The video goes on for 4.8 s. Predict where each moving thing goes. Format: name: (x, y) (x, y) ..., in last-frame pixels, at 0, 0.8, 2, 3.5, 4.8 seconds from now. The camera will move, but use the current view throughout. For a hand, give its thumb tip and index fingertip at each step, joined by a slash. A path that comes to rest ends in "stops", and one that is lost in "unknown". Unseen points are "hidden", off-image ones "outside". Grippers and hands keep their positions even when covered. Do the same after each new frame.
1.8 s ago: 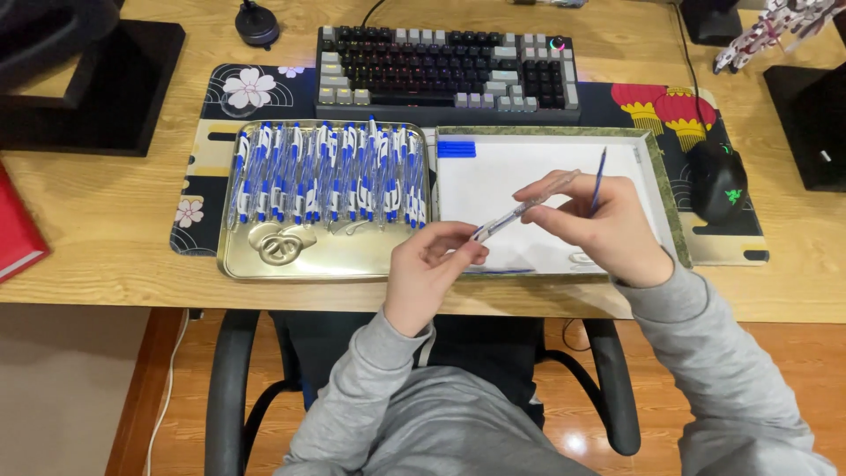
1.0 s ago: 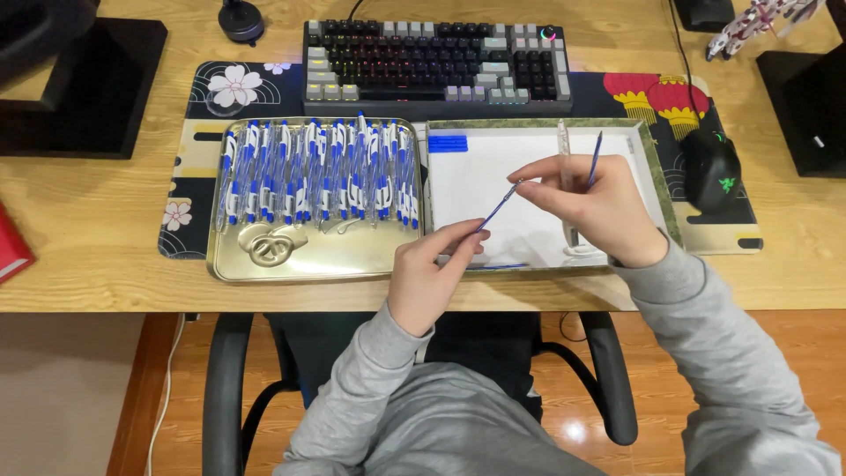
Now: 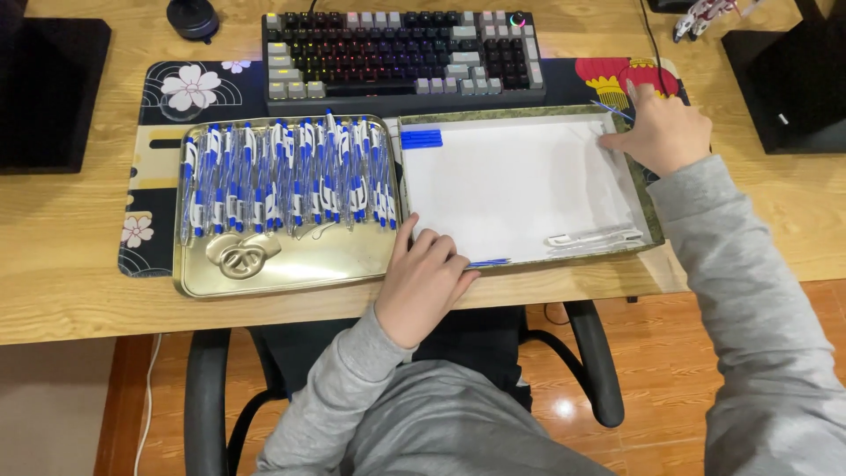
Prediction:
blue pen refill tool: (621, 115) (580, 147) (616, 121) (610, 191) (671, 148)
left hand: (478, 273)/(459, 270) (477, 274)/(459, 269) (477, 273)/(457, 269) (474, 269)/(464, 232) (323, 232)/(315, 211)
right hand: (599, 142)/(643, 99) (556, 173)/(586, 160) (602, 140)/(650, 115) (605, 201)/(613, 206) (674, 144)/(679, 125)

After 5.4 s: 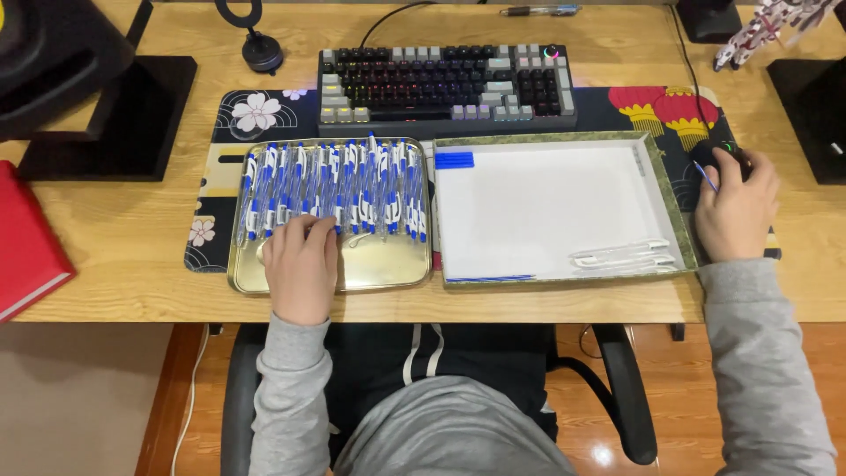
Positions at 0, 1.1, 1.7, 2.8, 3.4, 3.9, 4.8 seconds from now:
blue pen refill tool: (706, 176) (704, 175) (713, 178) (605, 325) (520, 363) (513, 355) (520, 326)
clear retractable pen with white clip: (293, 185) (294, 188) (345, 280) (436, 315) (451, 323) (447, 317) (454, 330)
left hand: (332, 234)/(331, 218) (286, 240)/(289, 246) (291, 288)/(283, 286) (429, 317)/(455, 299) (448, 321)/(454, 308) (450, 324)/(445, 315) (466, 337)/(453, 319)
right hand: (709, 173)/(716, 153) (709, 173)/(716, 153) (712, 175)/(726, 147) (567, 283)/(564, 278) (475, 345)/(463, 339) (465, 330)/(464, 321) (500, 331)/(472, 329)

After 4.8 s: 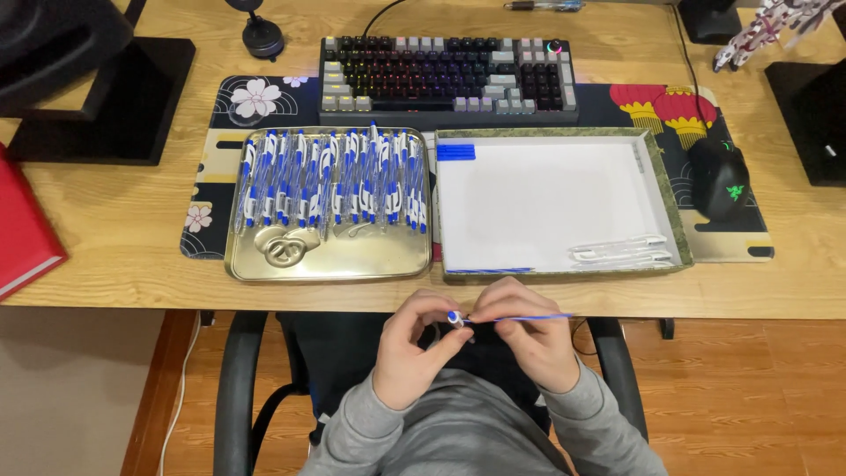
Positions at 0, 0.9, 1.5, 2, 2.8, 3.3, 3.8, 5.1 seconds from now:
blue pen refill tool: (522, 317) (551, 318) (500, 312) (486, 236) (446, 185) (451, 178) (451, 179) (464, 171)
clear retractable pen with white clip: (456, 320) (487, 341) (441, 318) (413, 303) (424, 304) (425, 303) (423, 295) (441, 304)
blue pen plunger: hidden (502, 326) (471, 318) (469, 240) (449, 196) (445, 190) (443, 186) (440, 180)
left hand: (467, 328)/(454, 310) (490, 353)/(496, 336) (467, 328)/(459, 330) (430, 303)/(430, 289) (441, 307)/(442, 292) (442, 306)/(441, 288) (429, 299)/(428, 292) (444, 312)/(445, 300)
right hand: (503, 322)/(474, 320) (511, 313)/(502, 309) (498, 314)/(491, 316) (476, 244)/(475, 236) (458, 193)/(462, 192) (459, 188)/(458, 185) (458, 189)/(455, 188) (461, 179)/(449, 170)

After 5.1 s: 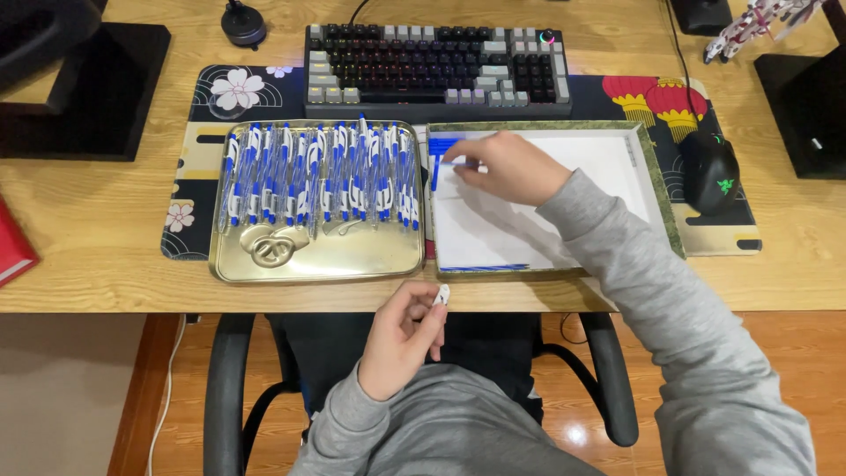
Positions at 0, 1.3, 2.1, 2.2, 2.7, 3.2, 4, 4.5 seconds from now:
blue pen refill tool: (460, 164) (440, 153) (493, 306) (511, 271) (604, 183) (588, 205) (671, 113) (633, 137)
clear retractable pen with white clip: (439, 301) (441, 303) (446, 297) (460, 278) (530, 213) (563, 216) (677, 139) (634, 136)
blue pen plunger: (435, 173) (440, 156) (452, 155) stops
blue ink refill: hidden hidden hidden hidden (459, 281) (482, 238) (481, 247) (498, 257)
small metal spring: hidden hidden hidden hidden hidden (512, 212) (642, 140) (625, 159)
left hand: (442, 310)/(443, 298) (444, 312)/(442, 300) (425, 296)/(416, 282) (416, 289)/(422, 278) (443, 300)/(453, 293) (448, 272)/(450, 259) (449, 251)/(450, 248) (492, 282)/(482, 259)
right hand: (457, 172)/(444, 163) (449, 158)/(452, 160) (483, 314)/(452, 288) (490, 282)/(468, 262) (530, 213)/(531, 195) (524, 215)/(510, 206) (642, 137)/(659, 160) (631, 156)/(655, 170)

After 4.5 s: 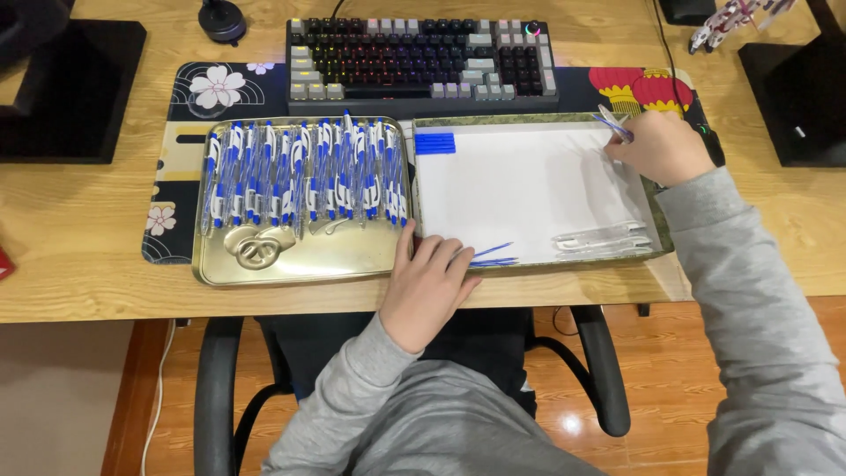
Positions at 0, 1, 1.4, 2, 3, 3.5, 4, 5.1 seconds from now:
blue pen refill tool: (617, 128) (637, 132) (621, 125) (610, 155) (576, 195) (599, 110) (678, 73) (747, 140)
clear retractable pen with white clip: (619, 127) (633, 132) (620, 126) (581, 154) (586, 213) (597, 225) stops
left hand: (479, 278)/(468, 255) (424, 272)/(426, 256) (404, 269)/(408, 258) (399, 271)/(406, 260) (393, 274)/(402, 262) (393, 274)/(402, 262) (391, 277)/(400, 264) (295, 230)/(291, 213)
right hand: (615, 147)/(640, 161) (634, 144)/(622, 163) (614, 134)/(646, 157) (590, 168)/(585, 167) (579, 228)/(577, 222) (605, 135)/(617, 141) (687, 91)/(695, 124) (739, 145)/(733, 128)

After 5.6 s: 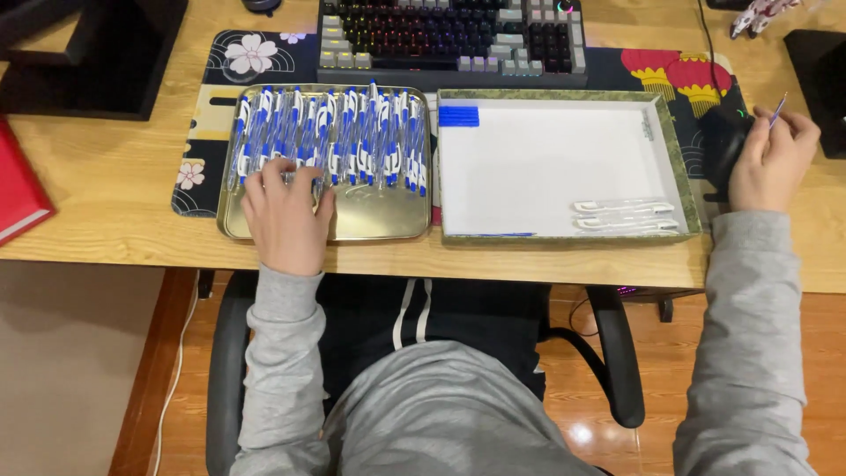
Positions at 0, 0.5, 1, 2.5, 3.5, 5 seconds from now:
blue pen refill tool: (777, 110) (713, 165) (609, 254) (508, 292) (508, 291) (515, 285)
blue and white retractable pen: (319, 148) (353, 152) (518, 263) (429, 249) (433, 250) (464, 272)
left hand: (328, 191)/(318, 176) (310, 214)/(310, 206) (469, 275)/(476, 268) (420, 258)/(418, 246) (429, 261)/(419, 250) (471, 280)/(461, 271)
right hand: (766, 122)/(759, 110) outside/(837, 124) (565, 242)/(558, 245) (471, 268)/(457, 261) (465, 266)/(455, 262) (461, 272)/(457, 263)

